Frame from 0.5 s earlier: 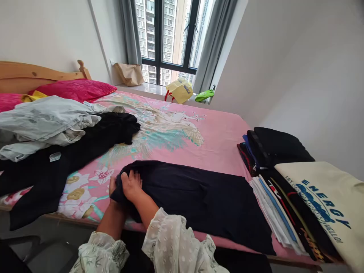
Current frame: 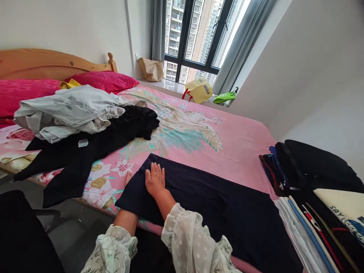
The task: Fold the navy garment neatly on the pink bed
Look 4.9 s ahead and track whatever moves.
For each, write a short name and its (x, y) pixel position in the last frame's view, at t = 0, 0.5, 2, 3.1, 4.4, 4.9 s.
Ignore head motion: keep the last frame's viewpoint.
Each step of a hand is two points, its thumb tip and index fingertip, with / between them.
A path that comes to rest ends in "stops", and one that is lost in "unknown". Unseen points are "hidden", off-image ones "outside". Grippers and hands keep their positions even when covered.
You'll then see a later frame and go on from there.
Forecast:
navy garment: (208, 206) (213, 209) (218, 213) (208, 197) (203, 194) (201, 198)
right hand: (148, 169)/(153, 162) (174, 185)/(169, 174) (147, 235)/(153, 205) (162, 151)/(162, 153) (156, 157)/(155, 160) (149, 175)/(146, 176)

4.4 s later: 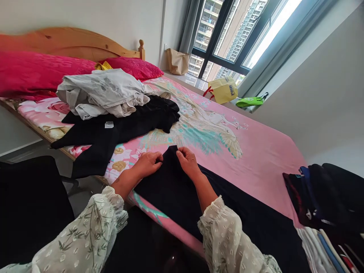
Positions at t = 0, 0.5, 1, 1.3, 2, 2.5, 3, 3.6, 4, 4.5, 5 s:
navy garment: (225, 201) (219, 203) (226, 211) (228, 213) (224, 214) (223, 216) (219, 211) (230, 220) (222, 206) (221, 205) (223, 202)
left hand: (160, 164)/(162, 162) (156, 160)/(159, 156) (161, 173)/(157, 169) (157, 185)/(155, 181) (196, 207)/(203, 205) (197, 214)/(205, 202) (183, 186)/(178, 176) (152, 174)/(149, 168) (147, 183)/(141, 180) (150, 179)/(147, 173) (165, 163)/(165, 161)
right hand: (178, 151)/(177, 154) (168, 168)/(165, 168) (195, 194)/(194, 191) (190, 191)/(192, 191) (212, 190)/(210, 191) (215, 189)/(214, 190) (222, 207)/(219, 204) (207, 202)/(205, 200) (162, 172)/(162, 168) (176, 157)/(175, 160) (178, 154)/(178, 157)

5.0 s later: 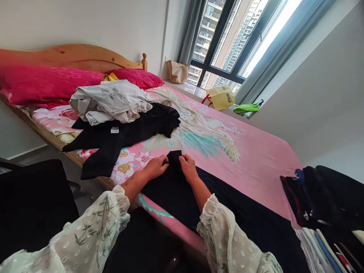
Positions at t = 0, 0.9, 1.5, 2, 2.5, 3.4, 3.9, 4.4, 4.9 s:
navy garment: (222, 201) (220, 206) (224, 211) (223, 211) (220, 211) (217, 214) (221, 215) (238, 222) (245, 227)
left hand: (168, 165)/(168, 164) (159, 174)/(155, 174) (160, 170)/(159, 169) (157, 181)/(146, 180) (148, 188)/(136, 194) (167, 166)/(162, 172) (163, 170)/(163, 172) (210, 195)/(203, 182) (196, 201)/(201, 191)
right hand: (180, 156)/(180, 160) (179, 171)/(176, 169) (191, 193)/(188, 187) (192, 194)/(191, 187) (164, 179)/(164, 169) (166, 172)/(167, 164) (168, 167)/(170, 161) unknown

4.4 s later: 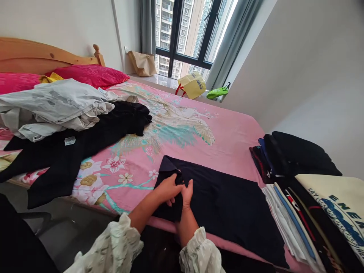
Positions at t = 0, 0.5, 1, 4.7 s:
navy garment: (210, 202) (217, 204) (217, 198) (236, 204)
left hand: (183, 185)/(178, 174) (173, 194)/(176, 184) (175, 200)/(178, 186) (244, 176)/(241, 175)

